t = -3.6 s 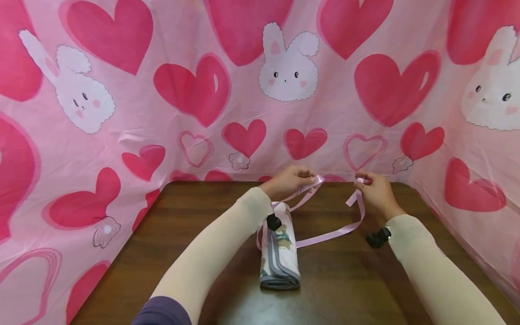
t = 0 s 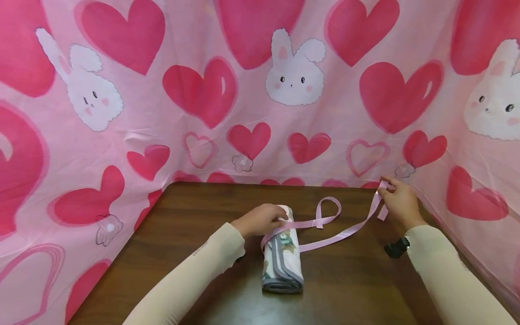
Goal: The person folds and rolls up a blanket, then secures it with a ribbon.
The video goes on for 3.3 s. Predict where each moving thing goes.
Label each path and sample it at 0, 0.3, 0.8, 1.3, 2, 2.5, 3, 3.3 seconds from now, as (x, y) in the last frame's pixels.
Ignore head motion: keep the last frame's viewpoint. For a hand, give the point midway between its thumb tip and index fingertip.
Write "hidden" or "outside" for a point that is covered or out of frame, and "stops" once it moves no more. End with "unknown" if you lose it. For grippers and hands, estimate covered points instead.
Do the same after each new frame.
pink satin ribbon: (313, 246) (313, 246) (310, 245) (306, 238) (305, 237) (301, 231) (302, 227) (292, 226)
left hand: (288, 224) (284, 236) (284, 241) (285, 229) (281, 239) (281, 240) (287, 237) (287, 237)
right hand: (384, 183) (382, 184) (386, 167) (390, 152) (396, 151) (368, 126) (308, 116) (278, 119)

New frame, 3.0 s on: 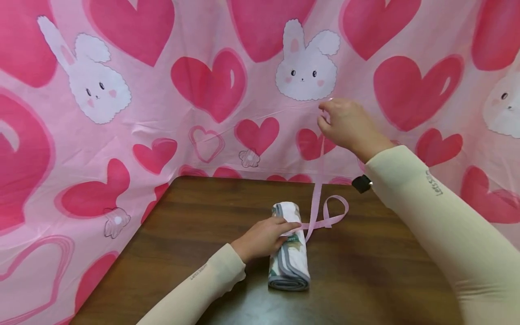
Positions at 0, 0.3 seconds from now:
right hand: (321, 111) (289, 114)

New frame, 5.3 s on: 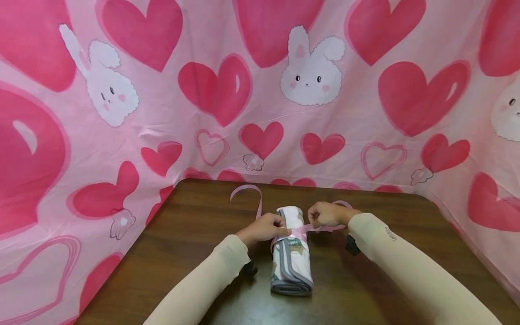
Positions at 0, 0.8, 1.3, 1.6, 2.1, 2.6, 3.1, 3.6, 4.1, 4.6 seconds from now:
right hand: (316, 228) (321, 230) (323, 220) (324, 218) (330, 211) (328, 219) (306, 242) (307, 228) (305, 227) (299, 247)

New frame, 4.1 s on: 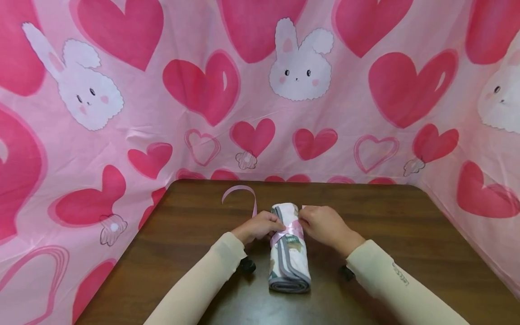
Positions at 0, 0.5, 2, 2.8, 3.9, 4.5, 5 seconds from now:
right hand: (299, 224) (294, 244) (295, 242) (297, 238) (295, 240) (294, 231) (295, 237)

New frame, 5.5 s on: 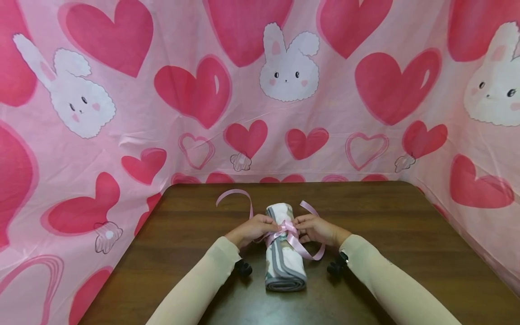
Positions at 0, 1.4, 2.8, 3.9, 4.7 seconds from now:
right hand: (295, 229) (293, 213) (310, 184) (333, 187) (312, 210)

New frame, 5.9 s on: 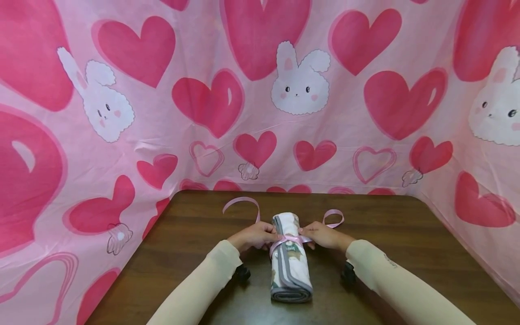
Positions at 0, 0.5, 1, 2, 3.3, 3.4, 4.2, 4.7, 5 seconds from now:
left hand: (279, 243) (281, 239) (279, 240) (275, 245) (244, 247) (244, 247) (239, 240) (239, 231) (240, 222)
right hand: (304, 241) (306, 244) (309, 241) (321, 243) (324, 243) (325, 243) (333, 243) stops

